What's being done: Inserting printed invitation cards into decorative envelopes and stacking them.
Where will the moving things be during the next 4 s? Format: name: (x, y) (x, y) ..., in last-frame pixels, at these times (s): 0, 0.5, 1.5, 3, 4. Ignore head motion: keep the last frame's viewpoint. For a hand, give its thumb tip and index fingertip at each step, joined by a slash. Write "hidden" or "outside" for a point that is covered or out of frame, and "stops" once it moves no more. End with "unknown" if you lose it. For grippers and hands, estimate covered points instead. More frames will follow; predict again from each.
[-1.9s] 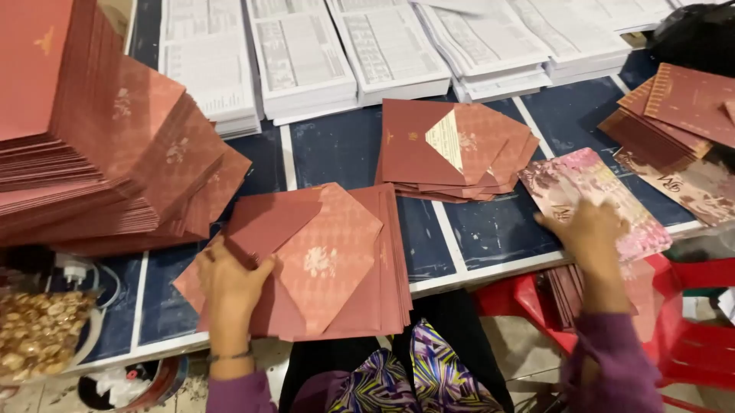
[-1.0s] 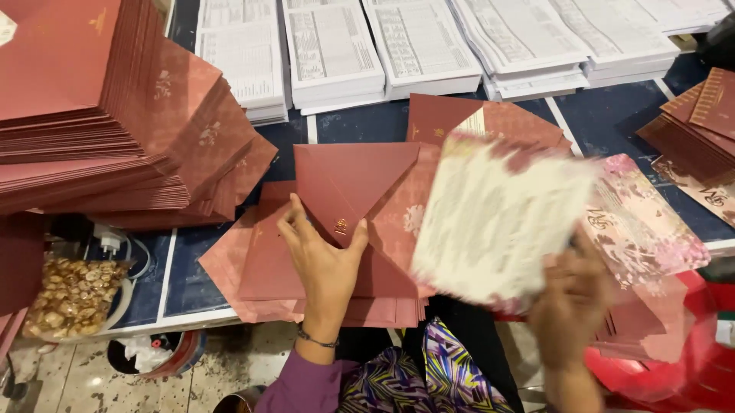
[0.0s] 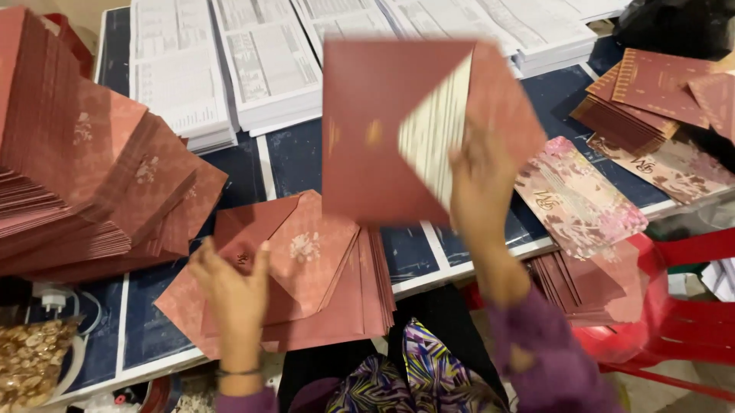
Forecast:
floral invitation card: (434, 132) (414, 141) stops
maroon envelope: (281, 258) (286, 257) (278, 252) (266, 256) (315, 232)
floral invitation card: (577, 197) (577, 197) (571, 191) (576, 187) (539, 157)
left hand: (267, 251)/(208, 240) (269, 254)/(210, 251) (263, 251)/(194, 238) (246, 258)/(187, 245) (305, 231)/(235, 211)
right hand: (448, 151)/(475, 113) (494, 168)/(534, 150) (534, 212)/(569, 191) (534, 217)/(556, 213) (586, 202)/(600, 216)

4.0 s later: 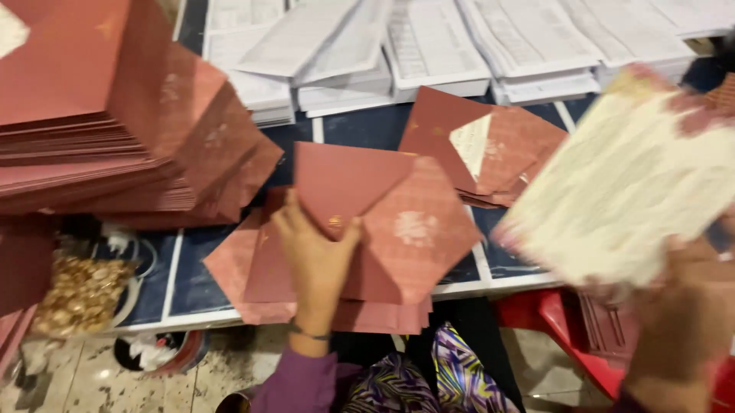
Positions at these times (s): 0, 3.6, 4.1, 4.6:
maroon envelope: (367, 224) (321, 241) stops
floral invitation card: (626, 184) hidden hidden (602, 201)
left hand: (356, 221)/(292, 191) outside (153, 228)/(183, 237) (218, 255)/(234, 255)

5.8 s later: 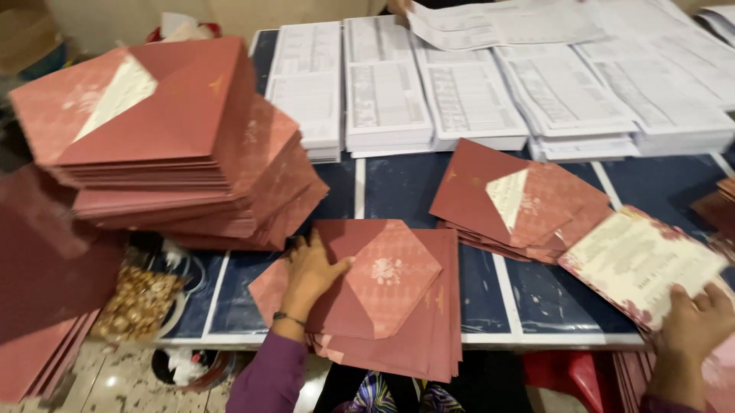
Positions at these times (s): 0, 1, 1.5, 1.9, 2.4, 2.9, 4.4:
maroon envelope: (358, 276) (406, 267) (410, 260) (418, 265) (455, 284) (542, 136) (497, 195)
floral invitation card: (643, 266) (486, 293) (491, 286) (489, 287) (485, 290) (569, 143) (512, 199)
maroon envelope: hidden (309, 281) (309, 281) (309, 281) (309, 281) (360, 280) (422, 271)
floral invitation card: hidden (661, 306) (661, 306) (661, 306) (661, 306) (661, 306) (505, 298)
left hand: (351, 259)/(311, 226) (408, 264)/(352, 217) (361, 238)/(361, 218) (369, 240)/(372, 216) (410, 265)/(407, 237) (356, 267)/(312, 244) (420, 273)/(360, 231)
right hand: (676, 282)/(706, 280) (525, 312)/(550, 272) (531, 305)/(558, 267) (529, 301)/(556, 268) (490, 304)/(512, 272) (575, 153)/(602, 141) (545, 319)/(570, 278)

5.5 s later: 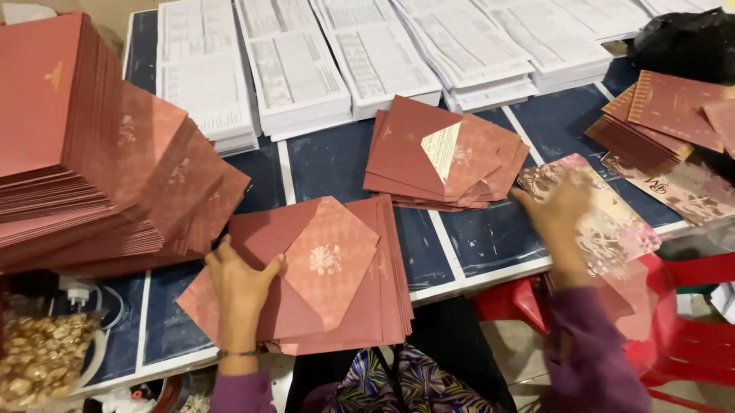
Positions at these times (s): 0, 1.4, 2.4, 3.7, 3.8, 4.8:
maroon envelope: (293, 266) (343, 238) (422, 143) (406, 140) stops
floral invitation card: (591, 212) (422, 244) (437, 143) (429, 141) stops
maroon envelope: hidden (244, 271) (306, 263) (322, 252) (337, 249) (337, 238)
floral invitation card: hidden (583, 210) (583, 210) (584, 191) (545, 205) (413, 239)
left hand: (282, 258)/(225, 236) (341, 237)/(273, 209) (289, 255)/(237, 236) (305, 249)/(240, 228) (322, 243)/(253, 222) (343, 236)/(276, 211)
right hand: (512, 187)/(570, 163) (476, 251)/(487, 213) (482, 142)/(501, 118) (623, 226)/(637, 213) (580, 240)/(613, 205) (453, 243)/(464, 206)

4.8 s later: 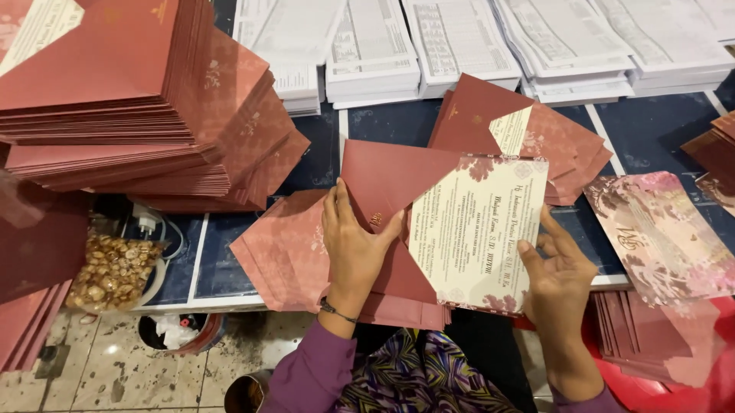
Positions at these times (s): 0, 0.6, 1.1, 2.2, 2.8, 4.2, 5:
maroon envelope: (396, 218) (443, 209) (486, 122) stops
floral invitation card: (477, 233) (462, 212) (499, 123) stops
stack of maroon envelopes: (322, 264) (322, 264) (322, 264) (343, 282) (433, 295) (410, 241) (398, 234)
left hand: (402, 217)/(341, 180) (416, 233)/(356, 186) (375, 345)/(393, 334) (352, 308)/(344, 293) (385, 324)/(376, 294) (364, 246)/(331, 201) (364, 285)/(348, 257)
right hand: (520, 244)/(541, 208) (473, 223)/(504, 189) (514, 125)/(534, 117) (483, 223)/(477, 218) (488, 276)/(480, 245) (443, 252)/(466, 221) (421, 275)/(423, 260)

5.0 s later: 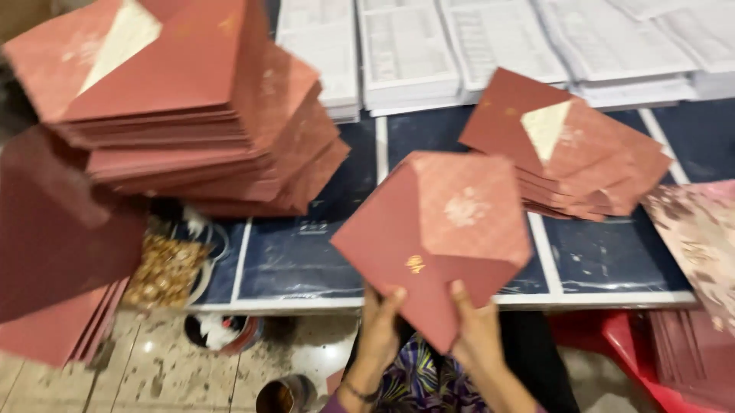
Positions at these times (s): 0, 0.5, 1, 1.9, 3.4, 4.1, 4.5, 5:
stack of maroon envelopes: (434, 241) (389, 250) (396, 240) stops
maroon envelope: (434, 241) (381, 252) (382, 244) (434, 224) (453, 235) (494, 251) (596, 107) (548, 136)
floral invitation card: (701, 247) (701, 247) outside (686, 209) (560, 248) (523, 255) (631, 115) (567, 145)
maroon envelope: hidden hidden hidden (406, 219) (406, 219) (406, 219) (417, 237) (410, 236)
left hand: (400, 292)/(382, 264) (338, 244)/(342, 233) (394, 235)/(335, 191) (455, 214)/(384, 169) (407, 188)/(399, 211) (448, 207)/(427, 193) (398, 207)/(356, 175) (385, 223)/(323, 182)
right hand: (459, 283)/(460, 269) (477, 331)/(468, 324) (668, 251)/(719, 257) (719, 249)/outside (616, 267)/(639, 229) (544, 266)/(559, 238) (644, 131)/(711, 79) (649, 206)/(716, 188)

